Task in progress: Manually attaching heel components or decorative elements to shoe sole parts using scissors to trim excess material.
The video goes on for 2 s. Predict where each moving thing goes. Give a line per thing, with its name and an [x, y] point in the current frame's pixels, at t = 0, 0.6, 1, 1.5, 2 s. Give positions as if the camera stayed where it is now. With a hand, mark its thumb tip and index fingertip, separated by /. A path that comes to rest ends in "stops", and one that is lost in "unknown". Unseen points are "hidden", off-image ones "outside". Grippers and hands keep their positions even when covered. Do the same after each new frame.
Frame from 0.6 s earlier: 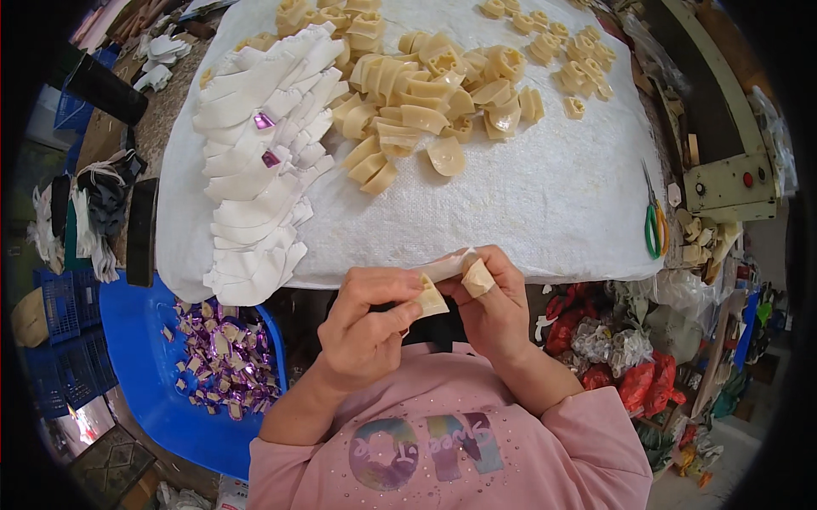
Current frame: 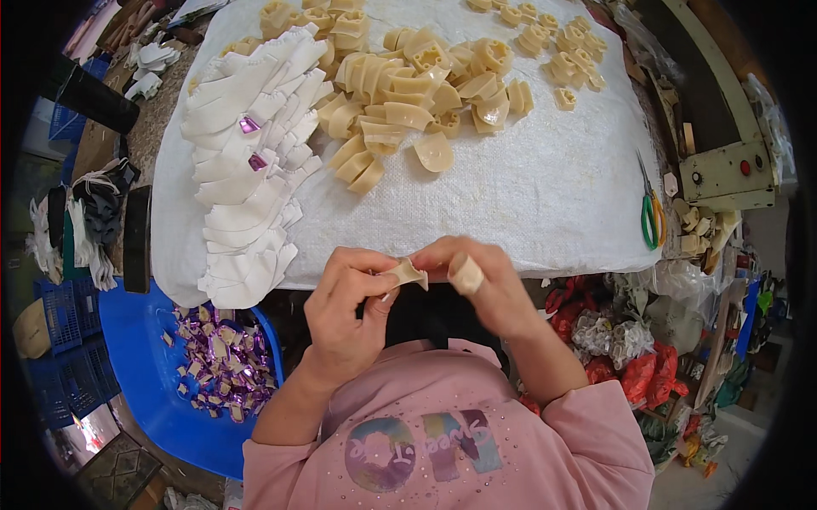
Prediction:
metallic purple heel wrap with white backing: [420, 274] [420, 266] [403, 264] [430, 270] [393, 275]
left hand: [396, 286]/[392, 286] [408, 286]/[400, 281] [417, 270]/[410, 255] [416, 280]/[405, 275] [403, 280]/[416, 227]
right hand: [433, 270]/[418, 255] [424, 267]/[406, 229] [423, 265]/[422, 250] [451, 262]/[430, 234] [412, 303]/[406, 251]

